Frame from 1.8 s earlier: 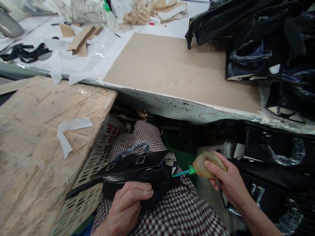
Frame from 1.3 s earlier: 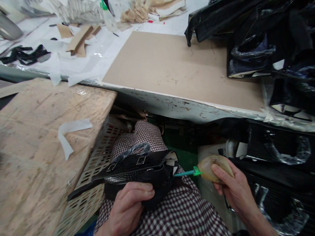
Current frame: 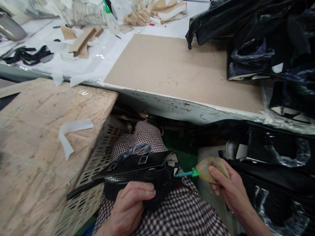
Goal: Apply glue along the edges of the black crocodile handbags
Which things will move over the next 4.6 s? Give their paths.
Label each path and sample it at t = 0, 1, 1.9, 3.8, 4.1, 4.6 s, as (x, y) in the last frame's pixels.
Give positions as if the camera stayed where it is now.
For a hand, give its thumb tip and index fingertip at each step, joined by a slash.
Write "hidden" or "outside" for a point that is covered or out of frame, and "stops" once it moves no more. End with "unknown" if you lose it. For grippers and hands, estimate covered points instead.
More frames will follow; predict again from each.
yellow glue bottle with green nozzle: (211, 170) (210, 169) (244, 165) hidden hidden (226, 155)
black crocodile handbag: (140, 174) (140, 173) (126, 175) hidden hidden (140, 164)
left hand: (140, 195)/(153, 198) (141, 193)/(155, 196) (98, 127)/(111, 130) unknown
right hand: (209, 167)/(209, 161) (208, 171)/(212, 158) (259, 163)/(221, 146) unknown

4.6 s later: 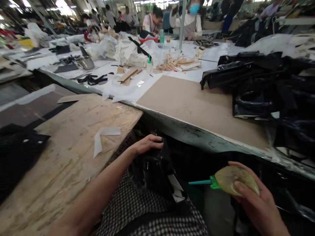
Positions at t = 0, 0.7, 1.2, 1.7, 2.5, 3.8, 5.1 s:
yellow glue bottle with green nozzle: (234, 181) (221, 166) (211, 158) (214, 164) (219, 173) (218, 171) (229, 185)
black crocodile handbag: (157, 172) (163, 166) (163, 165) (164, 166) (165, 168) (166, 172) (164, 177)
left hand: (166, 147)/(168, 150) (174, 142)/(173, 146) (174, 142)/(173, 145) (175, 143)/(174, 145) (176, 144)/(175, 147) (177, 147)/(174, 150) (176, 152)/(175, 154)
right hand: (233, 180)/(230, 164) (219, 167)/(223, 155) (209, 160)/(212, 149) (212, 167)/(212, 154) (215, 176)/(214, 162) (215, 174)/(218, 160) (225, 183)/(224, 172)

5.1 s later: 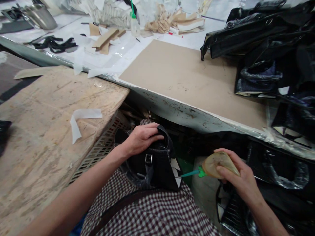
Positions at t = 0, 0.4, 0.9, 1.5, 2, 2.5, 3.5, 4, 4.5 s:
yellow glue bottle with green nozzle: (219, 166) (217, 173) (217, 175) (217, 180) (219, 184) (220, 183) (223, 187) (220, 185) (229, 200)
black crocodile handbag: (150, 164) (145, 172) (143, 180) (141, 182) (141, 183) (140, 184) (134, 191) (134, 189) (133, 192)
left hand: (164, 137)/(164, 138) (149, 160)/(156, 159) (148, 172)/(153, 169) (146, 174)/(152, 171) (147, 174)/(153, 171) (146, 175)/(153, 173) (135, 193)/(144, 187) (138, 189)/(147, 183) (140, 190)/(147, 184)
right hand: (215, 165)/(215, 153) (216, 171)/(218, 161) (215, 173)/(220, 164) (215, 175)/(217, 168) (216, 181)/(217, 170) (217, 179)/(221, 170) (219, 184)/(224, 173) (216, 181)/(221, 172) (222, 194)/(228, 182)

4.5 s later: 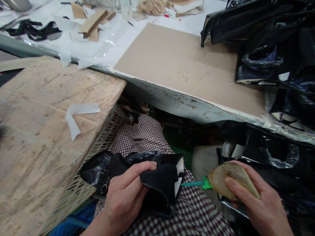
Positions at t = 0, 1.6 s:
yellow glue bottle with green nozzle: (230, 181) (231, 192)
right hand: (225, 176)/(229, 166) (226, 187)/(225, 172)

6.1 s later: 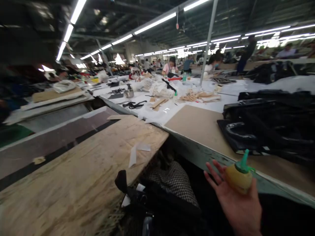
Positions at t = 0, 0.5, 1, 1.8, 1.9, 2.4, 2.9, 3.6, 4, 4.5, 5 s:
yellow glue bottle with green nozzle: (239, 177) (231, 192) (222, 186) (234, 179) (222, 175) (250, 182) outside (287, 230) (279, 226) outside outside
black crocodile handbag: hidden hidden (181, 217) (189, 217) (191, 217) (181, 202) (193, 201) (197, 210) (197, 210) (197, 210) (196, 207)
right hand: (254, 177)/(228, 169) (244, 190)/(221, 181) (234, 182)/(212, 177) (247, 175)/(220, 178) (233, 171)/(211, 177) (257, 178)/(246, 173) outside/(300, 220) (282, 228)/(282, 211) (277, 229)/(276, 209) outside/(282, 225) outside/(288, 230)

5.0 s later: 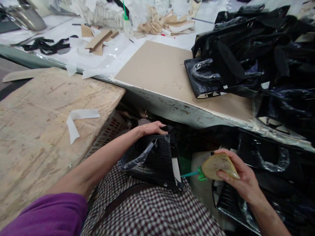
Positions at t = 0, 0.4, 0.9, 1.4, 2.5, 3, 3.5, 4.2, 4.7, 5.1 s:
yellow glue bottle with green nozzle: (219, 167) (221, 176) (220, 175) (213, 156) (216, 166) (233, 163) (215, 155) (197, 148) (198, 150) (199, 152)
black crocodile handbag: (153, 159) (150, 159) (149, 162) (151, 160) (151, 160) (149, 154) (141, 146) (139, 144) (138, 148) (137, 149)
left hand: (169, 136)/(171, 135) (167, 136)/(168, 135) (165, 138)/(166, 136) (166, 137)/(166, 135) (167, 137)/(167, 135) (162, 130)/(164, 132) (148, 138)/(156, 141) (148, 140)/(157, 143) (147, 146)/(156, 148) (146, 146)/(155, 148)
right hand: (216, 172)/(218, 154) (218, 177)/(217, 160) (217, 176)/(217, 160) (210, 160)/(215, 144) (213, 170)/(213, 153) (236, 162)/(227, 148) unknown

